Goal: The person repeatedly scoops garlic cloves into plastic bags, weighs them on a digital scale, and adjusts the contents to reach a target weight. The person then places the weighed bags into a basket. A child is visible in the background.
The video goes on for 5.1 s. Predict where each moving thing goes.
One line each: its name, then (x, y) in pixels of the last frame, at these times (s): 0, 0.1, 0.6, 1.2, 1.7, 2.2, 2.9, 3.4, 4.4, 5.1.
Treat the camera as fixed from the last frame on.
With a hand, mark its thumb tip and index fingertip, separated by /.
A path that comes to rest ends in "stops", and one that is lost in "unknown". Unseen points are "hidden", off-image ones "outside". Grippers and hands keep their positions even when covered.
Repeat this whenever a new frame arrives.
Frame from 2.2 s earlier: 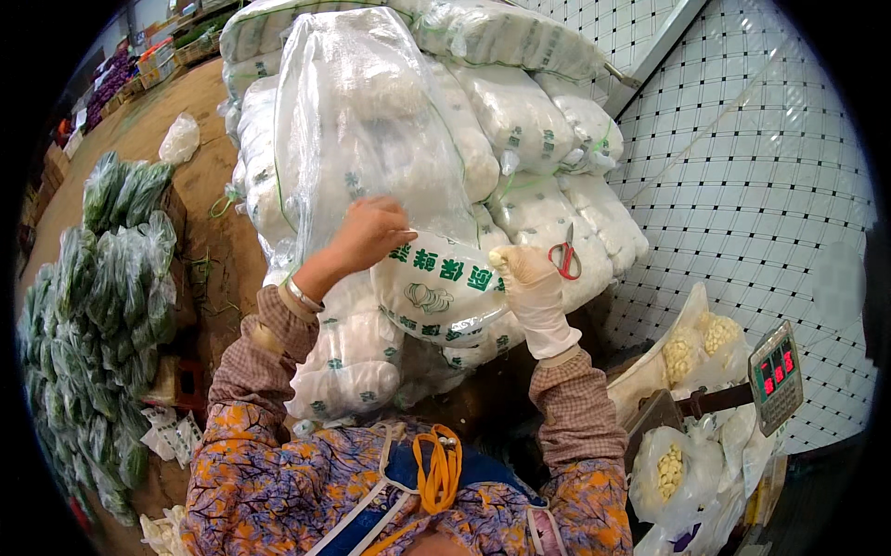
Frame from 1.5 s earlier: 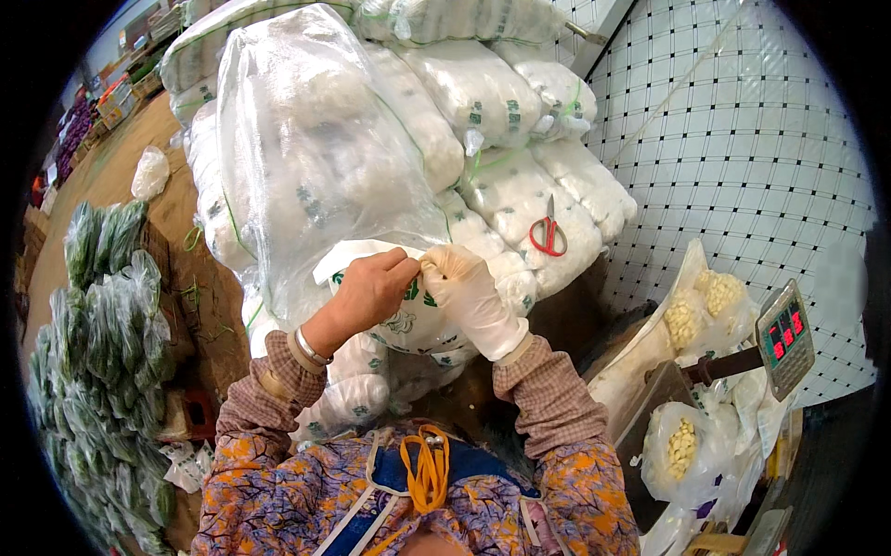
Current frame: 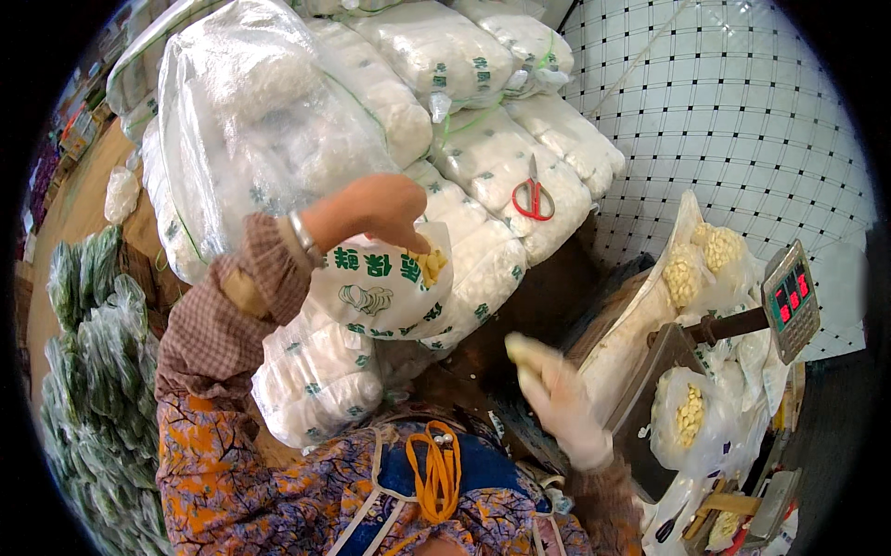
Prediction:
white garlic bag with green print: (379, 285) (384, 285) (365, 273) (363, 281) (476, 327) (707, 520) (686, 492) (687, 500) (691, 508) (679, 517)
left hand: (416, 245)/(395, 224) (403, 245)/(387, 225) (384, 201)/(369, 188) (321, 222)/(282, 218) (460, 209)/(455, 194) (695, 461)/(697, 458) (668, 481)/(669, 503) (676, 489)/(673, 512) (662, 515)/(662, 519) (640, 521)/(643, 507)
right hand: (529, 391)/(522, 370) (482, 309)/(483, 269) (376, 333)/(367, 330) (384, 357)/(385, 358) (576, 391)/(587, 393) (780, 538)/(773, 521) (751, 422)/(743, 419) (746, 419)/(739, 418) (765, 450)/(756, 464) (737, 539)/(726, 536)

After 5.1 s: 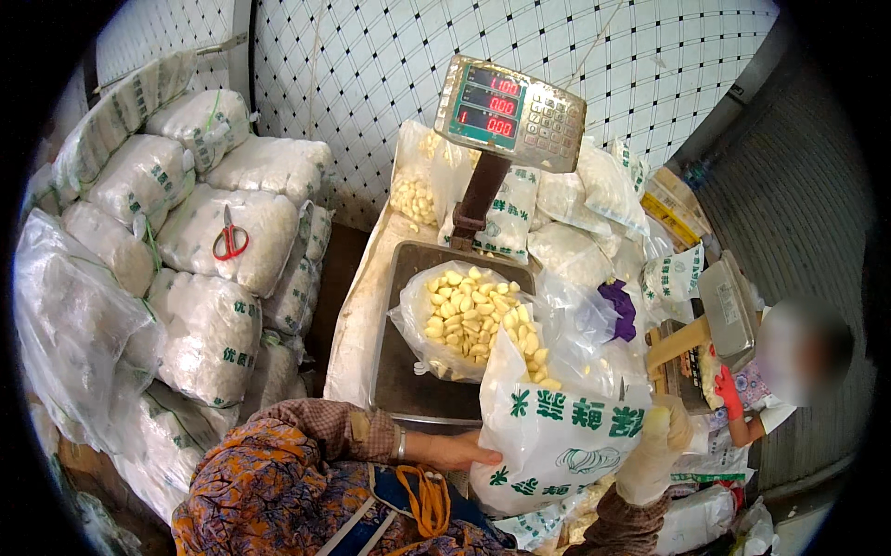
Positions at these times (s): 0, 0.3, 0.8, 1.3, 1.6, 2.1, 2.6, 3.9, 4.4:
white garlic bag with green print: (560, 424) (583, 434) (655, 394) (622, 373) stops
clear plastic bag of garlic cloves: (464, 317) (464, 317) (464, 317) (464, 317) (464, 317) (475, 319) (484, 321) (464, 319) (477, 326)
handful of garlic cloves: hidden hidden hidden hidden hidden hidden hidden (460, 304) (676, 324)
left hand: (501, 460)/(522, 435) (506, 442)/(531, 395) (652, 289)/(656, 297) (642, 316)/(635, 309) (494, 271)/(490, 248) (446, 261)/(441, 257) (459, 244)/(457, 232) (407, 306)/(412, 290) (405, 313)/(405, 298)
right hand: (656, 409)/(644, 411) (701, 456)/(680, 435) (745, 366)/(730, 364) (652, 405)/(659, 395) (591, 404)/(624, 369) (543, 303)/(546, 295) (564, 305)/(571, 295) (449, 312)/(452, 298) (654, 330)/(660, 319)

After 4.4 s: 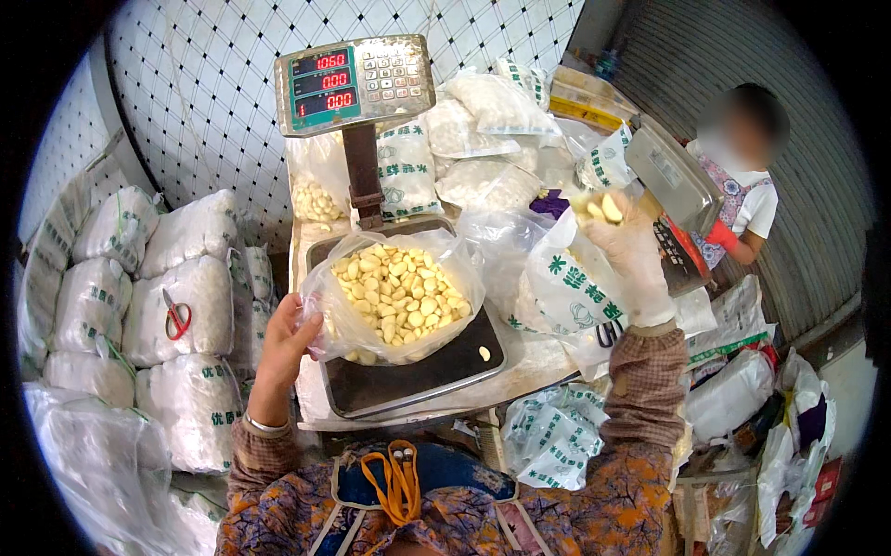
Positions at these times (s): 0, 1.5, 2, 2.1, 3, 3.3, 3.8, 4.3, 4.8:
clear plastic bag of garlic cloves: (397, 296) (390, 298) (388, 299) (386, 300) (389, 303) (366, 311) (355, 297) (384, 357) (382, 360)
handful of garlic cloves: (604, 208) (602, 190) hidden hidden hidden hidden hidden hidden hidden
left hand: (319, 314)/(318, 299) (309, 346)/(316, 334) (328, 345)/(326, 339) (325, 342)/(327, 337) (314, 350)/(316, 338) (301, 344)/(299, 335) (292, 195)/(286, 159) (426, 271)/(438, 266) (395, 302)/(384, 293)
right hand: (580, 224)/(586, 210) (589, 203)/(592, 195) (571, 255)/(576, 220) (503, 278)/(524, 215) (475, 344)/(483, 333) (434, 320)/(440, 283) (505, 207)/(518, 179) (408, 278)/(401, 242) (412, 297)/(410, 281)

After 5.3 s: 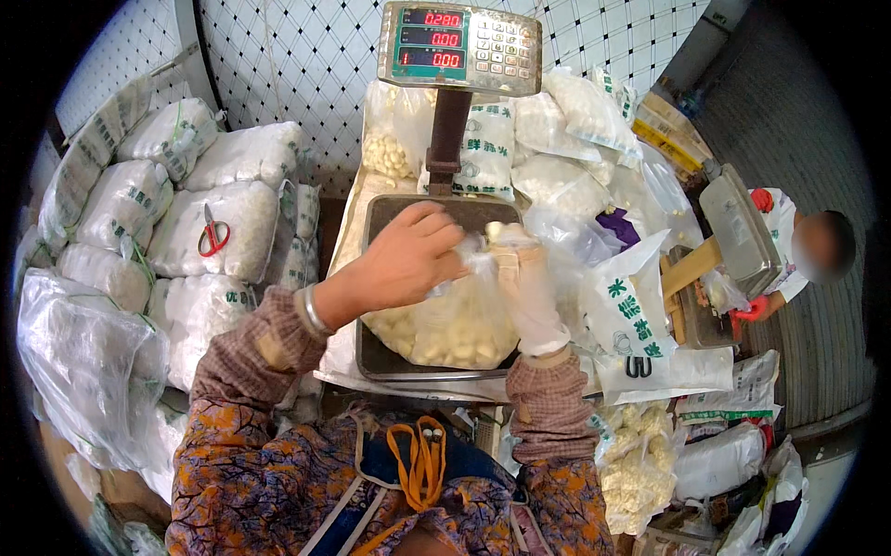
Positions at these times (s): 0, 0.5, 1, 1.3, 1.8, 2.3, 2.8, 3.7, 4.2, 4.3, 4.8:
clear plastic bag of garlic cloves: (443, 320) (431, 308) (420, 303) (444, 314) (437, 300) (430, 297) (451, 308) (447, 294) (455, 293) (449, 307) (485, 528)
left hand: (442, 276)/(439, 268) (464, 301)/(458, 302) (462, 325)/(464, 307) (455, 288)/(445, 286) (425, 363)/(427, 356) (453, 347)/(444, 350) (452, 240)/(448, 247) (423, 319)/(427, 306) (366, 275)/(369, 249) (373, 276)/(376, 248) (473, 416)/(495, 389)
right hand: (501, 245)/(499, 246) (490, 248)/(485, 236) (466, 277)/(464, 264) (525, 209)/(499, 211) (482, 227)/(491, 223) (483, 219)/(490, 220) (445, 249)/(446, 231) (481, 231)/(496, 239) (441, 296)/(453, 281) (439, 310)/(447, 301) (500, 533)/(498, 523)

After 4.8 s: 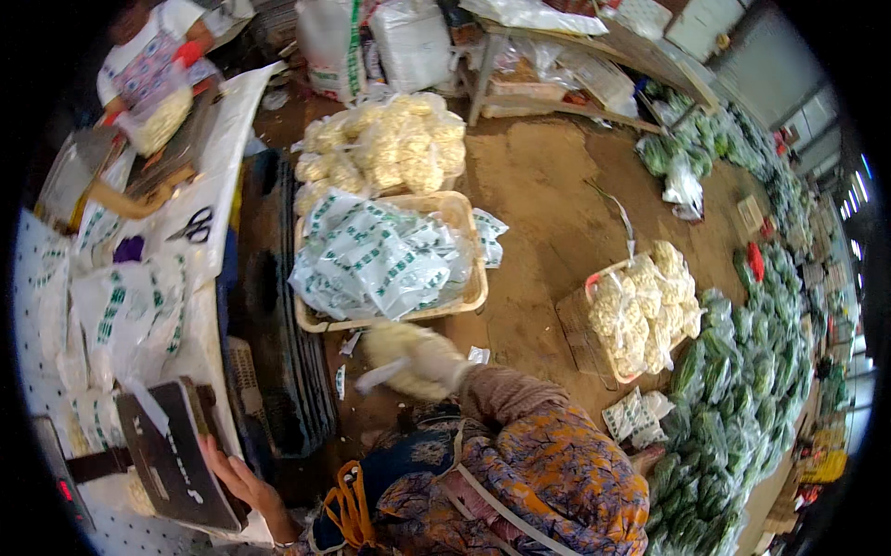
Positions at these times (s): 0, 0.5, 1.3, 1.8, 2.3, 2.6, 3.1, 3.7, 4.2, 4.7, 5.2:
clear plastic bag of garlic cloves: (406, 359) (647, 310) hidden hidden hidden hidden hidden hidden hidden hidden hidden
clear plastic bag: hidden hidden (127, 378) (82, 400) (124, 468) (147, 467) (148, 488) (138, 493) (141, 501) (158, 491) (142, 482)
left hand: (227, 457)/(206, 436) (316, 377)/(300, 357) (250, 522)/(239, 513) (202, 527)/(195, 517) (156, 476)/(143, 464) (182, 510)/(187, 499) (185, 543)/(182, 549) outside outside (199, 474)/(183, 473) (192, 462)/(171, 464)
right hand: (409, 341)/(400, 343) (618, 285)/(619, 287) (147, 363)/(150, 355) (110, 403)/(104, 396) (158, 425)/(159, 431) (142, 408)/(143, 412) (126, 375)/(133, 374) (116, 377)/(105, 377) (104, 383)/(94, 380) (138, 396)/(123, 380) (117, 385)/(78, 356)

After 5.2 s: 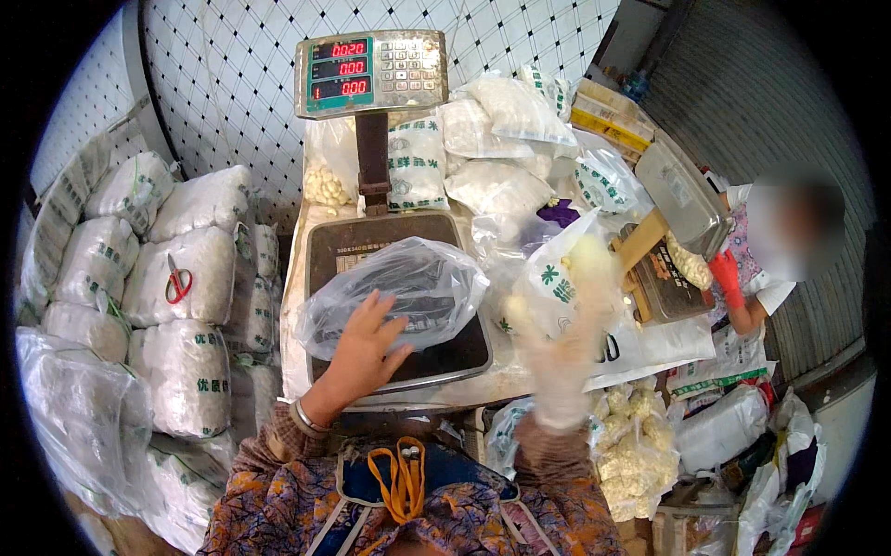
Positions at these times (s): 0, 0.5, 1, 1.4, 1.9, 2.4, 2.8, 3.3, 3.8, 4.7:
white garlic bag with green print: (568, 278) (563, 286) (466, 314) (423, 338) (423, 310) (423, 310) (424, 304) (418, 307) (410, 296) (436, 240)
clear plastic bag: (397, 296) (395, 300) (369, 296) (423, 246) (381, 262) (349, 264) (349, 264) (349, 264) (349, 264) (331, 289)
left hand: (404, 349)/(403, 321) (380, 263)/(374, 250) (390, 235)/(383, 238) (386, 245)/(385, 239) (353, 344)/(330, 314) (389, 394)/(389, 380) (389, 329)/(411, 330) (407, 286)/(426, 285) (370, 243)/(382, 258) (315, 268)/(320, 264)
right hand: (522, 309)/(569, 267) (616, 254)/(617, 253) (508, 228)/(514, 224) (393, 268)/(398, 255) (513, 285)/(510, 266) (470, 296)/(476, 261) (473, 285)/(472, 276) (472, 269)/(458, 284) (446, 304)/(446, 282) (492, 230)/(477, 209)

